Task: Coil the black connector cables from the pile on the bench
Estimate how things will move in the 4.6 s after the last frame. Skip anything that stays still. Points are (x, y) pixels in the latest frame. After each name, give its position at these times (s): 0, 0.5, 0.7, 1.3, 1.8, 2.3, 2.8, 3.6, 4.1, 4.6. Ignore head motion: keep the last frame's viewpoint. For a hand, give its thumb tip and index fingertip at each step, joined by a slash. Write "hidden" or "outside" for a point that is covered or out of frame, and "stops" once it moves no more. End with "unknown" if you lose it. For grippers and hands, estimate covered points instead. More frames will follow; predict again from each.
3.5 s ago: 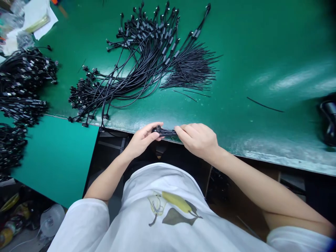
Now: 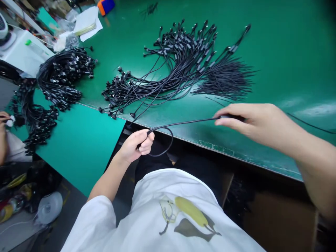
black connector cable: (171, 125) (172, 119) (168, 114) (181, 128) (181, 129) (187, 137) (193, 142) (206, 139) (214, 139) (210, 135)
left hand: (148, 132)/(151, 138) (140, 129)/(144, 134) (147, 123)/(151, 129) (169, 127)/(174, 138) (172, 128)/(177, 141) (182, 141)/(179, 153) (188, 135)/(196, 156) (207, 141)/(204, 153) (214, 144)/(211, 149) (209, 141)/(204, 148)
right hand: (214, 119)/(211, 120) (240, 114)/(234, 109) (221, 136)/(212, 135) (187, 121)/(184, 130) (203, 117)/(194, 130) (206, 119)/(194, 129) (210, 110)/(200, 120) (221, 108)/(203, 120) (217, 114)/(216, 125) (247, 113)/(234, 118)

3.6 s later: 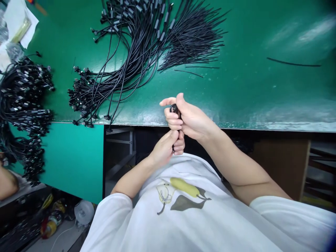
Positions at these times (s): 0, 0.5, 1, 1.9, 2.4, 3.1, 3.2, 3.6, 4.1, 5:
black connector cable: (175, 126) (184, 122) (181, 117) (170, 115) (172, 120) (157, 117) (156, 119) (159, 132) (165, 122) (158, 117)
black twist tie: (294, 64) (294, 64) (294, 64) (169, 119) hidden hidden hidden hidden hidden hidden
left hand: (179, 126)/(180, 139) (185, 127)/(187, 131) (180, 125)/(180, 132) (172, 120)/(176, 116) (172, 126)/(177, 125) (156, 117)/(162, 118) (153, 120)/(160, 118) (157, 121)/(164, 122) (167, 125)/(169, 131) (148, 112)/(151, 100)
right hand: (174, 90)/(166, 106) (178, 95)/(182, 106) (205, 85)/(197, 93) (178, 124)/(173, 125) (171, 131)/(170, 130) (161, 120)/(167, 124) (160, 117)/(166, 124) (164, 131)/(170, 136) (168, 122)/(175, 128) (169, 120)/(163, 120)

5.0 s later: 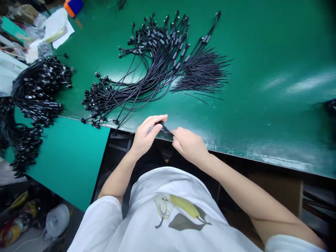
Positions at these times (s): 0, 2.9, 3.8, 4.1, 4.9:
black connector cable: hidden (106, 87) (139, 115) (144, 117) (163, 133)
left hand: (161, 125)/(165, 115) (106, 130)/(115, 135) (113, 124)/(118, 123) (128, 121)/(135, 122) (157, 135)/(160, 146)

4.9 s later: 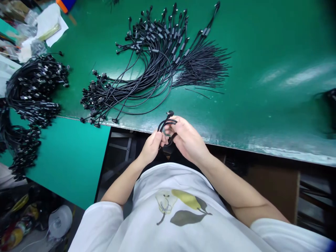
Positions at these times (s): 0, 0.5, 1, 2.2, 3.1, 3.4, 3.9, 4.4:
black connector cable: (167, 129) (173, 140) (174, 143) (183, 128) (176, 122) (175, 128) (174, 133) (173, 131)
black twist tie: (210, 90) (210, 90) (210, 90) (211, 120) hidden hidden hidden hidden
left hand: (160, 131)/(163, 142) (169, 143)/(171, 148) (174, 140)/(180, 149) (184, 129)/(187, 132) (174, 130)/(175, 131) (174, 132)/(179, 132) (174, 139)/(174, 142) (173, 134)/(173, 139)
right hand: (178, 118)/(174, 127) (171, 115)/(172, 116) (176, 100)/(170, 119) (210, 114)/(212, 116) (177, 138)/(169, 139) (174, 140)/(171, 140) (173, 144)/(172, 141) (172, 140)/(174, 139)

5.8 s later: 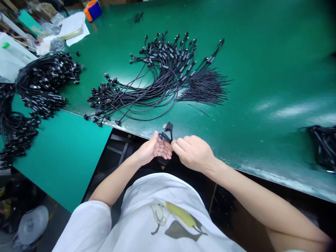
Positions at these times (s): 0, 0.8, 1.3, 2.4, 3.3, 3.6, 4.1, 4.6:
black connector cable: (166, 136) (169, 133) (170, 136) (173, 131) (171, 137) (172, 132) (171, 141) (172, 145)
left hand: (160, 131)/(171, 150) (171, 143)/(174, 134) (159, 138)/(161, 128) (167, 134)/(165, 137) (168, 139)/(166, 137) (170, 137)/(167, 122) (172, 130)/(180, 138) (179, 136)/(179, 144)
right hand: (175, 146)/(177, 150) (176, 139)/(174, 134) (177, 141)/(177, 137) (176, 140)/(181, 147) (172, 141)/(180, 147) (173, 138)/(177, 145) (183, 132)/(181, 126) (180, 135)/(180, 138)

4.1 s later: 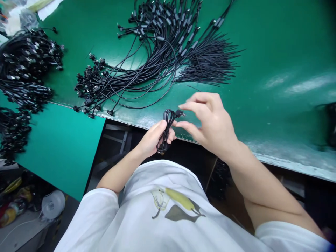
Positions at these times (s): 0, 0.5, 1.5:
left hand: (166, 118)/(177, 125) (174, 124)/(176, 132) (178, 119)/(175, 130)
right hand: (179, 120)/(177, 112) (176, 123)/(176, 125) (175, 112)/(172, 107)

